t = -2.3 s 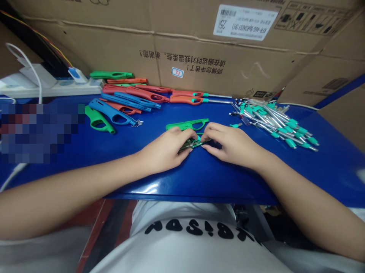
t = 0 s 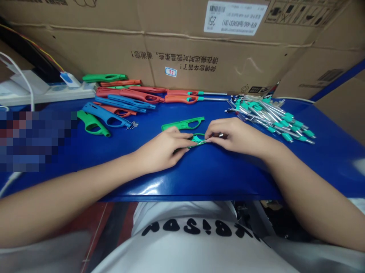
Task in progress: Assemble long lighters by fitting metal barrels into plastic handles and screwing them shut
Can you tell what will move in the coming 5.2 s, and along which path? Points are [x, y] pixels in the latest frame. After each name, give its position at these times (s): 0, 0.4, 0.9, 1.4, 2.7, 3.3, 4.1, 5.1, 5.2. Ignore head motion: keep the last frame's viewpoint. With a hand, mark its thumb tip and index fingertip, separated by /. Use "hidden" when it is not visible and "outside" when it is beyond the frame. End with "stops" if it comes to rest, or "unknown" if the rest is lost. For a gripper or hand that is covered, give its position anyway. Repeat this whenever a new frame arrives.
right hand: [210, 139]/[207, 144] [210, 138]/[205, 144] [208, 141]/[205, 145] [209, 146]/[203, 146] [208, 146]/[203, 146] [209, 147]/[202, 146] [208, 147]/[204, 146] [211, 145]/[207, 147] [211, 146]/[206, 146]

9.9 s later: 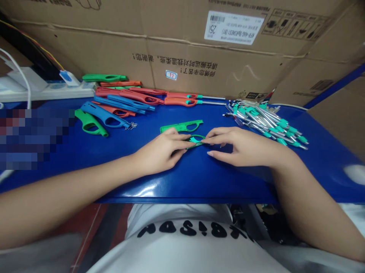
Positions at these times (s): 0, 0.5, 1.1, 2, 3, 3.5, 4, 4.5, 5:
left hand: [186, 149]/[198, 146] [187, 149]/[198, 146] [187, 149]/[199, 146] [186, 149]/[197, 148] [182, 141]/[188, 137] [179, 140]/[185, 135] [175, 131]/[175, 123] [168, 129]/[174, 126] [182, 131]/[184, 123]
right hand: [210, 154]/[199, 148] [210, 154]/[201, 149] [209, 156]/[201, 151] [207, 155]/[198, 150] [214, 139]/[212, 139] [212, 140]/[215, 144] [212, 140]/[213, 142] [209, 133]/[202, 125] [203, 134]/[198, 120]

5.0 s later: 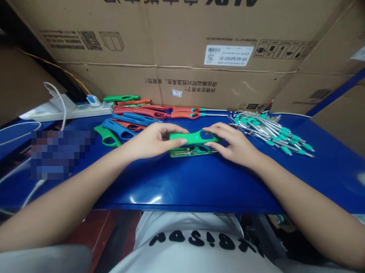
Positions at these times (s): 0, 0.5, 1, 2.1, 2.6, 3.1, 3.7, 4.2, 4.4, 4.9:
green lighter body with metal barrel: [192, 152] [191, 153] [191, 154] [194, 140] [194, 142] [194, 146] [193, 142] [191, 144] [189, 148] [189, 152]
green handle cover half: [192, 138] [190, 149] [190, 151] [194, 138] [195, 140] [194, 144] [193, 141] [191, 143] [189, 147] [189, 151]
left hand: [188, 142]/[189, 135] [183, 158]/[187, 150] [181, 157]/[186, 152] [189, 140]/[187, 142] [192, 149]/[193, 142] [191, 150]/[191, 144] [186, 147]/[187, 140] [189, 148]/[192, 141] [189, 151]/[194, 145] [188, 155]/[194, 151]
right hand: [207, 144]/[202, 132] [202, 156]/[198, 147] [203, 156]/[199, 148] [211, 143]/[204, 132] [212, 140]/[209, 139] [203, 148]/[200, 143] [211, 142]/[205, 132] [206, 146]/[206, 144] [204, 149]/[206, 147] [205, 152]/[207, 155]

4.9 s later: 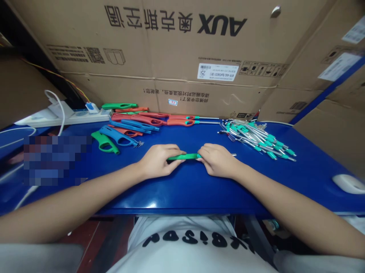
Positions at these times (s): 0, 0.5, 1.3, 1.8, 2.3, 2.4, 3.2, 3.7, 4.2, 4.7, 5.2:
green lighter body with metal barrel: [184, 158] [185, 157] [186, 158] [188, 149] [188, 154] [189, 155] [188, 151] [188, 151] [189, 152] [194, 155] [194, 156]
green handle cover half: [184, 156] [185, 156] [186, 156] [188, 146] [188, 152] [189, 154] [188, 149] [188, 150] [189, 150] [194, 153] [193, 154]
small red-handled screwdriver: hidden hidden hidden hidden hidden hidden hidden hidden [251, 121] [195, 126] [155, 118]
left hand: [183, 160]/[188, 156] [182, 160]/[188, 155] [184, 161]/[188, 156] [186, 155]/[186, 142] [184, 158]/[184, 151] [185, 160]/[183, 154] [181, 154]/[183, 147] [181, 155]/[186, 148] [180, 157]/[183, 146] [181, 163]/[188, 155] [183, 163]/[191, 155]
right hand: [199, 158]/[201, 161] [199, 157]/[200, 159] [198, 159]/[199, 161] [206, 149]/[205, 146] [204, 156]/[210, 158] [204, 156]/[211, 157] [204, 153]/[202, 148] [229, 137]/[232, 135] [248, 120]/[249, 120] [191, 128]/[191, 130] [152, 121]/[158, 124]

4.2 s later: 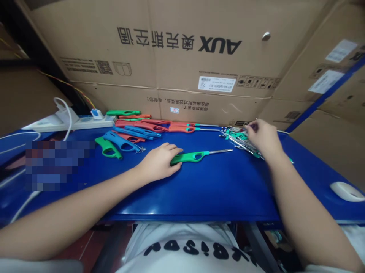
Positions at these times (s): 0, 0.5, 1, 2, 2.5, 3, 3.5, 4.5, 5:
green lighter body with metal barrel: [190, 158] [193, 161] [193, 162] [188, 164] [188, 165] [188, 165] [188, 165] [189, 164] [190, 162]
green handle cover half: [190, 156] [193, 159] [193, 161] [188, 164] [187, 164] [188, 164] [187, 164] [189, 162] [190, 161]
small red-handled screwdriver: [249, 129] [196, 133] [158, 125] [145, 135] [143, 137] [140, 141] [143, 138] [150, 135] [180, 131]
tiny metal screw: hidden hidden hidden hidden hidden hidden hidden [133, 148] [162, 141]
left hand: [181, 163]/[183, 152] [182, 169]/[189, 161] [184, 169]/[192, 161] [184, 170]/[187, 164] [184, 170]/[187, 164] [184, 170]/[188, 164] [184, 171]/[187, 165] [185, 170]/[191, 162] [187, 160]/[191, 152]
right hand: [245, 127]/[246, 127] [192, 135]/[192, 136] [155, 128]/[160, 131] [136, 134]/[143, 137] [136, 137]/[139, 138] [136, 143]/[134, 144] [138, 139]/[140, 141] [150, 127]/[153, 132] [188, 123]/[187, 126]

